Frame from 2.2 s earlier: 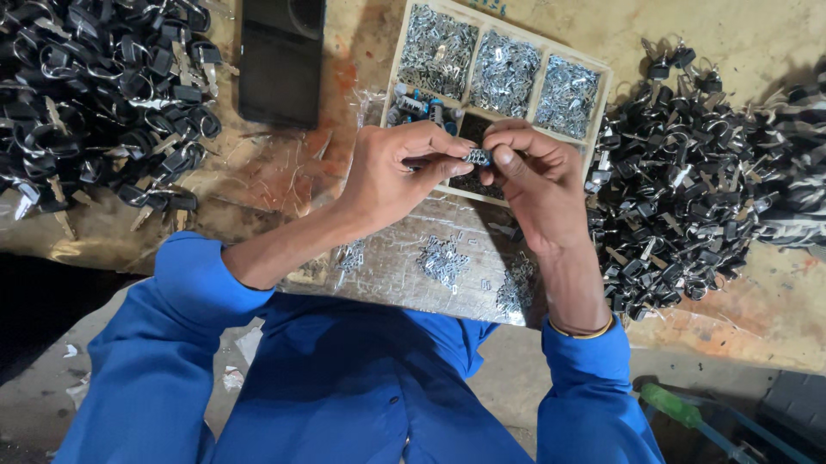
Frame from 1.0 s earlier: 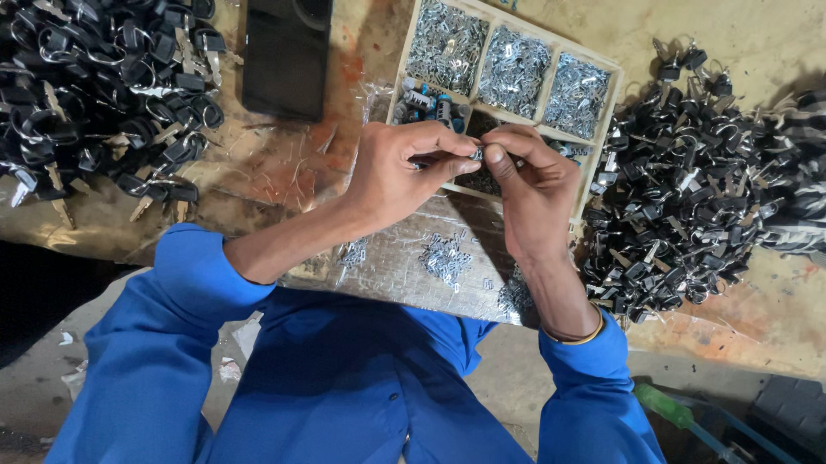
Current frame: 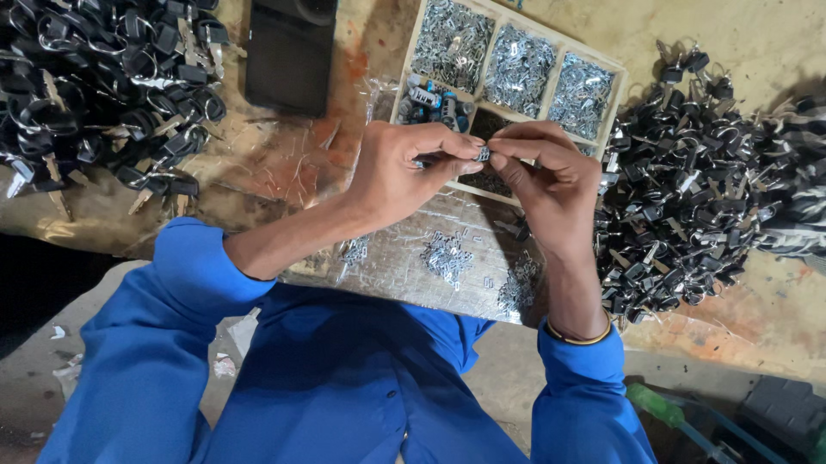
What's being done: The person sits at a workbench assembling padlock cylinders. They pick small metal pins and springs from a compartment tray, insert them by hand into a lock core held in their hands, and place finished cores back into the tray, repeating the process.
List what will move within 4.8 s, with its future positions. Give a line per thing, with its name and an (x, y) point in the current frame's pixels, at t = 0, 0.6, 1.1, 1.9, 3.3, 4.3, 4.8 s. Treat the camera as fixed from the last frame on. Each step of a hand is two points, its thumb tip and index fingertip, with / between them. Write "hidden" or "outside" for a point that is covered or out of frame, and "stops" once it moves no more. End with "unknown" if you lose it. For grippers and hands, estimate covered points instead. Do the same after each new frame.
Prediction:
silver lock core with blue cap: (481, 155) (485, 142) (436, 206) (340, 273) (413, 294) (424, 294) (415, 291)
left hand: (472, 162)/(474, 148) (470, 154)/(466, 141) (419, 217)/(415, 200) (335, 285)/(328, 264) (403, 310)/(403, 292) (409, 313)/(413, 303) (405, 308)/(402, 290)
right hand: (496, 160)/(495, 144) (531, 232)/(537, 214) (463, 290)/(476, 284) (387, 305)/(408, 259) (458, 312)/(471, 295) (429, 308)/(440, 299) (446, 309)/(452, 309)

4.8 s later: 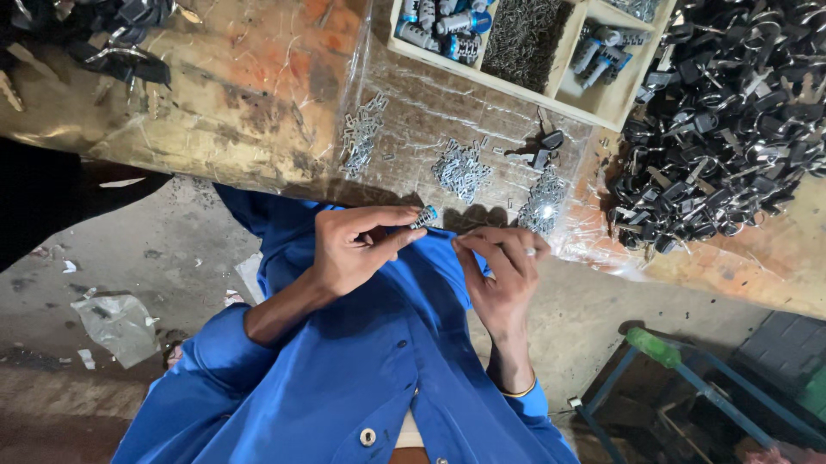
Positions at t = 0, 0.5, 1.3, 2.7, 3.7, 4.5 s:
silver lock core with blue cap: (425, 218) (429, 216) (419, 212) (376, 188) (341, 186) (391, 198)
left hand: (414, 235)/(411, 216) (417, 233)/(415, 214) (410, 229)/(406, 212) (369, 207)/(364, 190) (337, 202)/(326, 186) (390, 214)/(381, 193)
right hand: (458, 238)/(464, 236) (441, 228)/(461, 221) (467, 241)/(471, 233) (410, 232)/(410, 223) (376, 215)/(370, 185) (420, 215)/(422, 207)

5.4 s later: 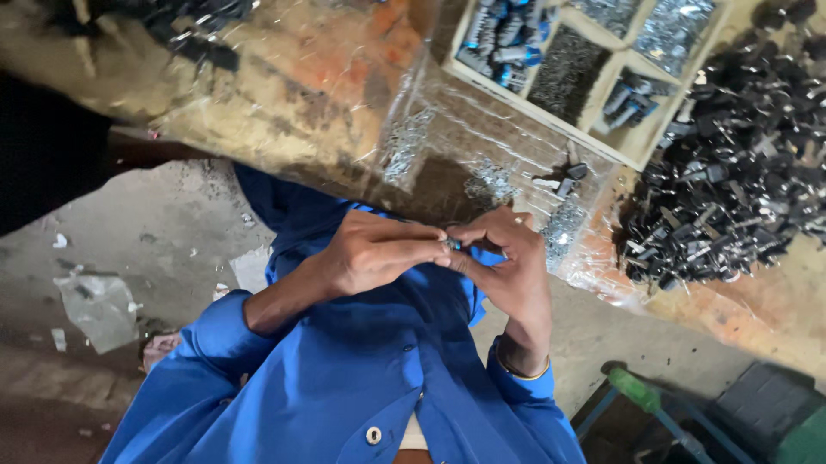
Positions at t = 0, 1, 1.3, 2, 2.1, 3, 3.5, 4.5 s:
silver lock core with blue cap: (450, 244) (447, 228) (446, 239) (432, 247) (433, 249) (435, 254) (436, 251) hidden
bunch of black-headed keys: (568, 178) (500, 243) (489, 251) (477, 258) (477, 259) (479, 249) (490, 257) hidden
left hand: (427, 259)/(439, 248) (441, 229)/(445, 215) (439, 242)/(445, 229) (422, 243)/(383, 225) (424, 246)/(385, 225) (433, 257)/(391, 237) (424, 249)/(377, 230) (428, 319)/(421, 295)
right hand: (436, 256)/(453, 230) (476, 241)/(485, 226) (475, 253)/(487, 238) (476, 260)/(478, 255) (477, 262)/(477, 261) (444, 269)/(452, 250) (483, 260)/(495, 244) (708, 129)/(742, 86)

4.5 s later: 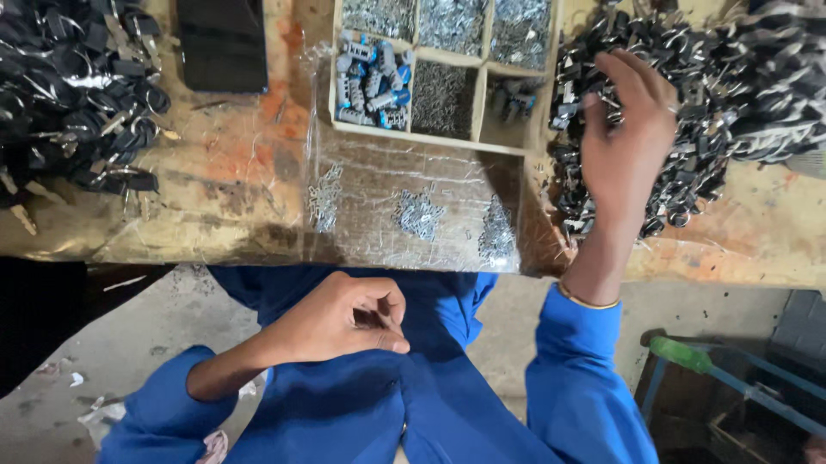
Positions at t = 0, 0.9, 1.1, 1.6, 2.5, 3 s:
second bunch of black-headed keys: hidden (596, 193) (595, 191) (532, 200) (492, 181) (492, 181)
left hand: (404, 348)/(391, 327) (469, 119)/(484, 103) (484, 101)/(496, 97) (507, 84)/(521, 68) (437, 109)/(440, 86) (432, 107)/(432, 81)
right hand: (595, 99)/(603, 56) (582, 187)/(586, 181) (596, 188)/(611, 186) (522, 205)/(544, 188) (458, 118)/(466, 108) (461, 104)/(463, 84)

